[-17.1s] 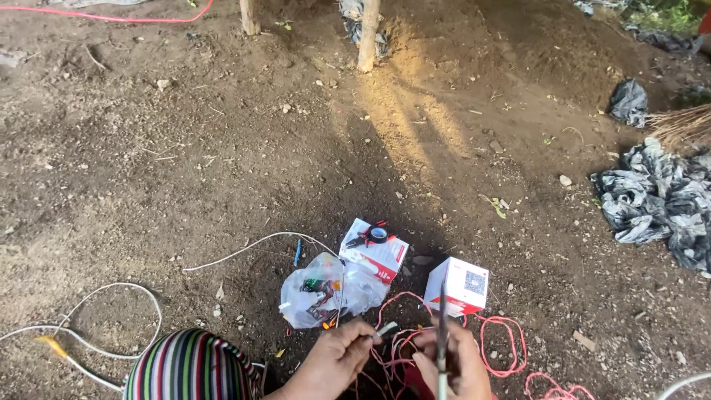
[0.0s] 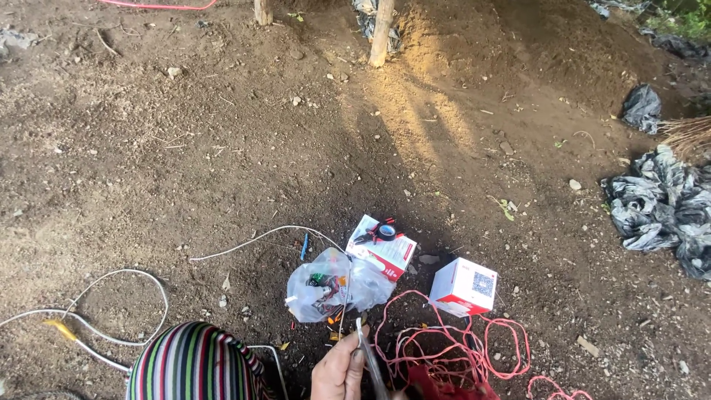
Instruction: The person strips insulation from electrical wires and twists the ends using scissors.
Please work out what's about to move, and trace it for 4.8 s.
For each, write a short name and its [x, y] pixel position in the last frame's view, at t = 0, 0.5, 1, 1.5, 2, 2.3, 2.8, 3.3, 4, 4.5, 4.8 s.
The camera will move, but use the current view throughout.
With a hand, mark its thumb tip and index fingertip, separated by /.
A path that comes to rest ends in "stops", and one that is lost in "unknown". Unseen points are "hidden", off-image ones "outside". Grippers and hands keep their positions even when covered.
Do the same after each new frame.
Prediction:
scissors with pale green handles: hidden hidden hidden [453, 364] [436, 367] [435, 366] [435, 360] [440, 356] stops
white electrical cable: [360, 330] [361, 328] [391, 358] [398, 367] [411, 369] stops
left hand: [361, 353]/[365, 333] [364, 351]/[367, 330] [381, 377]/[391, 358] [394, 385]/[393, 377] [405, 382]/[403, 384] [404, 396]/[411, 384] [401, 383]/[405, 386] [398, 377]/[399, 383] stops

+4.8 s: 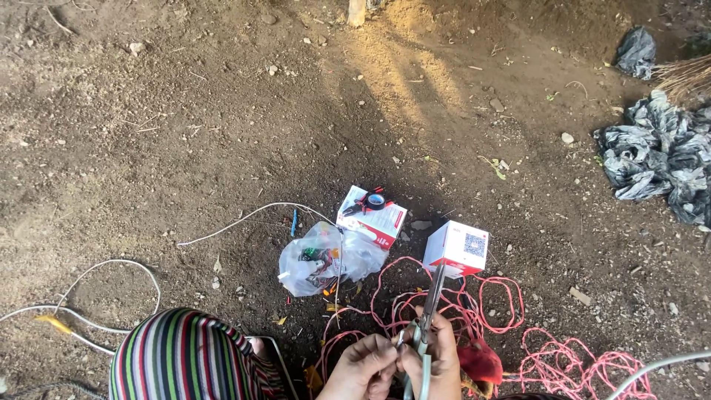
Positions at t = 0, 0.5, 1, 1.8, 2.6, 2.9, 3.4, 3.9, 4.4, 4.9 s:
scissors with pale green handles: [424, 327] [431, 328] [432, 324] [443, 289] [439, 306] [428, 313] [423, 324] [424, 305] [425, 300] [419, 298]
white electrical cable: [399, 342] [399, 341] [400, 340] [412, 324] [395, 327] [396, 336] [392, 335] [392, 325] [389, 322] [385, 308]
left hand: [390, 351]/[385, 358] [393, 354]/[385, 359] [393, 348]/[394, 356] [399, 330]/[398, 335] [383, 337]/[389, 332] [386, 349]/[392, 341] [386, 337]/[389, 331] [385, 327]/[389, 324] [381, 342]/[397, 317] [376, 313]/[382, 306]
right hand: [401, 355]/[419, 310] [403, 345]/[425, 312] [405, 343]/[427, 305] [422, 326]/[430, 280] [412, 331]/[426, 291] [405, 332]/[417, 290] [405, 337]/[416, 296] [400, 329]/[421, 279] [413, 317]/[408, 283] [398, 324]/[403, 282]

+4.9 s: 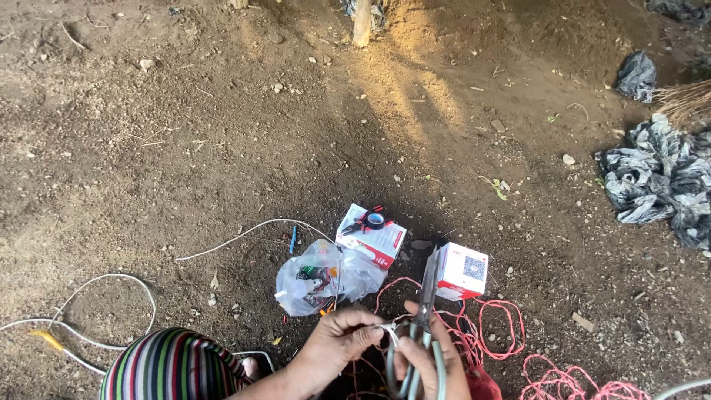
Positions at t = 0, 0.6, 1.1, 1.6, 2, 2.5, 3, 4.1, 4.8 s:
scissors with pale green handles: [422, 320] [404, 356] [403, 355] [395, 358] [394, 356] [400, 353] [393, 350] [386, 358] [386, 357]
white electrical cable: [388, 330] [372, 329] [372, 333] [368, 337] [364, 331] [352, 325] [351, 326] [358, 327] [359, 324]
left hand: [378, 335]/[384, 328] [364, 334]/[367, 330] [364, 339]/[366, 337] [360, 340]/[362, 338] [354, 334]/[356, 331] [367, 340]/[346, 327] [357, 348]/[353, 325] [362, 344]/[354, 344] [361, 338]/[362, 342]
right hand: [401, 347]/[406, 304] [400, 370]/[394, 332] [408, 368]/[394, 335] [389, 387]/[393, 348] [385, 393]/[394, 357] [392, 389]/[392, 346] [400, 367]/[399, 340] [375, 391]/[379, 359] [376, 394]/[382, 350]

